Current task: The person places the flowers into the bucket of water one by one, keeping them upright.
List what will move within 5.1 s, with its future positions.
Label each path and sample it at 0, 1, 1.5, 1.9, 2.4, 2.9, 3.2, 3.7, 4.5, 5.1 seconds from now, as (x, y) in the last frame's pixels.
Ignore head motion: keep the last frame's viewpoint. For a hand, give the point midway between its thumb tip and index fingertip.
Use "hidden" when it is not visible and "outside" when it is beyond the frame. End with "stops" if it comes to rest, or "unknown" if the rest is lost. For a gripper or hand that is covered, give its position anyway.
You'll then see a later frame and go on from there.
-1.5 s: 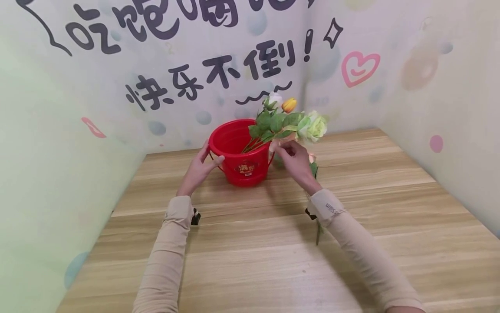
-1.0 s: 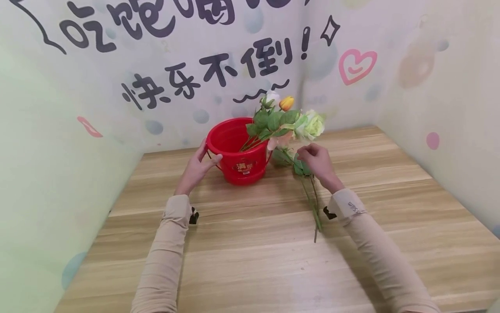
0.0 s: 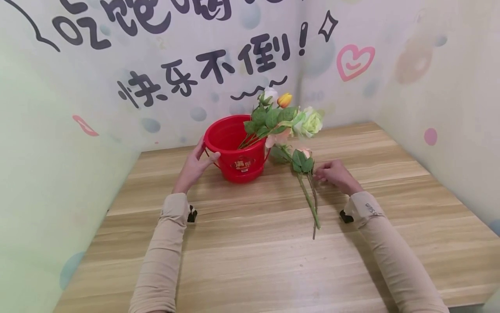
peach rose with stem: (310, 176) (310, 176) (314, 173) (323, 167) (334, 156) (338, 147) (341, 138) (338, 129) (313, 127) (306, 126)
right hand: (314, 174) (309, 180) (314, 175) (320, 165) (332, 151) (335, 143) (337, 136) (335, 127) (311, 131) (304, 127)

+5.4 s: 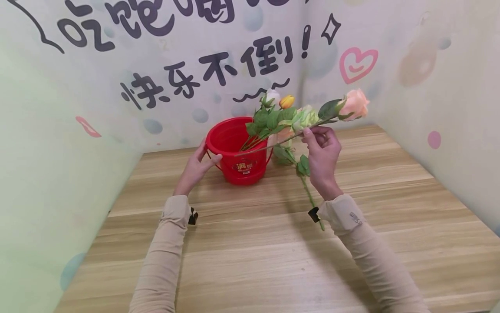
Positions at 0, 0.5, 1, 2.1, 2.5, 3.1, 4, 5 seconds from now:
peach rose with stem: (309, 128) (307, 128) (299, 127) (282, 129) (276, 131) (272, 133) (272, 137) (272, 142)
right hand: (307, 129) (304, 128) (295, 129) (274, 136) (268, 137) (264, 139) (264, 137) (265, 135)

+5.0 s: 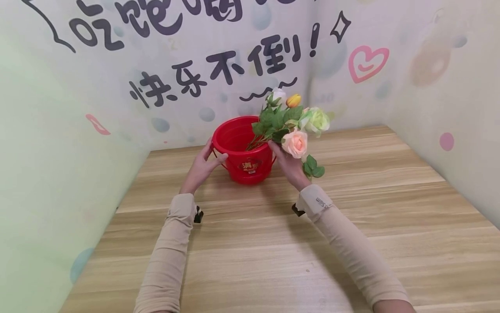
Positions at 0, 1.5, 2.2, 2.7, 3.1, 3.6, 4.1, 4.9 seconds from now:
right hand: (272, 134) (273, 136) (287, 153) (308, 161) (314, 168) (313, 175) (310, 178) (308, 179)

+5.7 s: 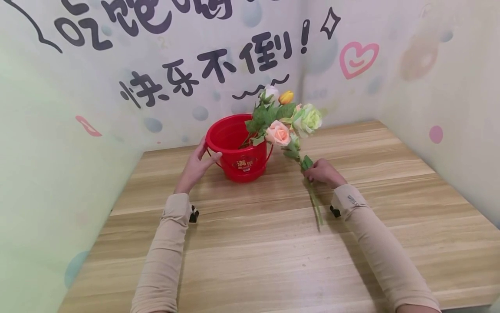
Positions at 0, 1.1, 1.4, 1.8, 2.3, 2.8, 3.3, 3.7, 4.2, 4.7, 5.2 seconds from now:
pale green rose with stem: (305, 170) (327, 151) (331, 139) (330, 130) (310, 127) (293, 129) (299, 126) (300, 124) (303, 124) (304, 121) (299, 120)
right hand: (304, 177) (323, 153) (323, 146) (322, 140) (305, 142) (282, 146) (279, 134) (281, 127) (285, 124) (281, 127) (276, 130)

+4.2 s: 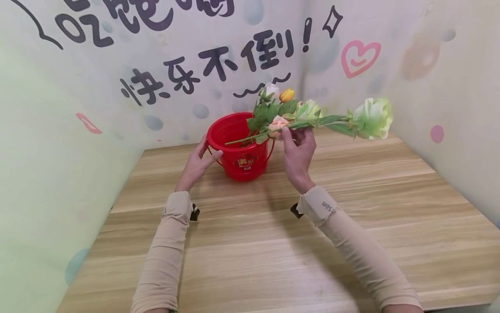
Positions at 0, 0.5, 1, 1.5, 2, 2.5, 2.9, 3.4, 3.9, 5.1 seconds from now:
pale green rose with stem: (309, 123) (307, 121) (301, 121) (296, 119) (291, 123) (289, 132) (290, 129) (289, 135) (285, 131) (281, 143)
right hand: (286, 122) (282, 125) (277, 129) (275, 129) (271, 131) (266, 131) (268, 128) (267, 142) (262, 140) (264, 132)

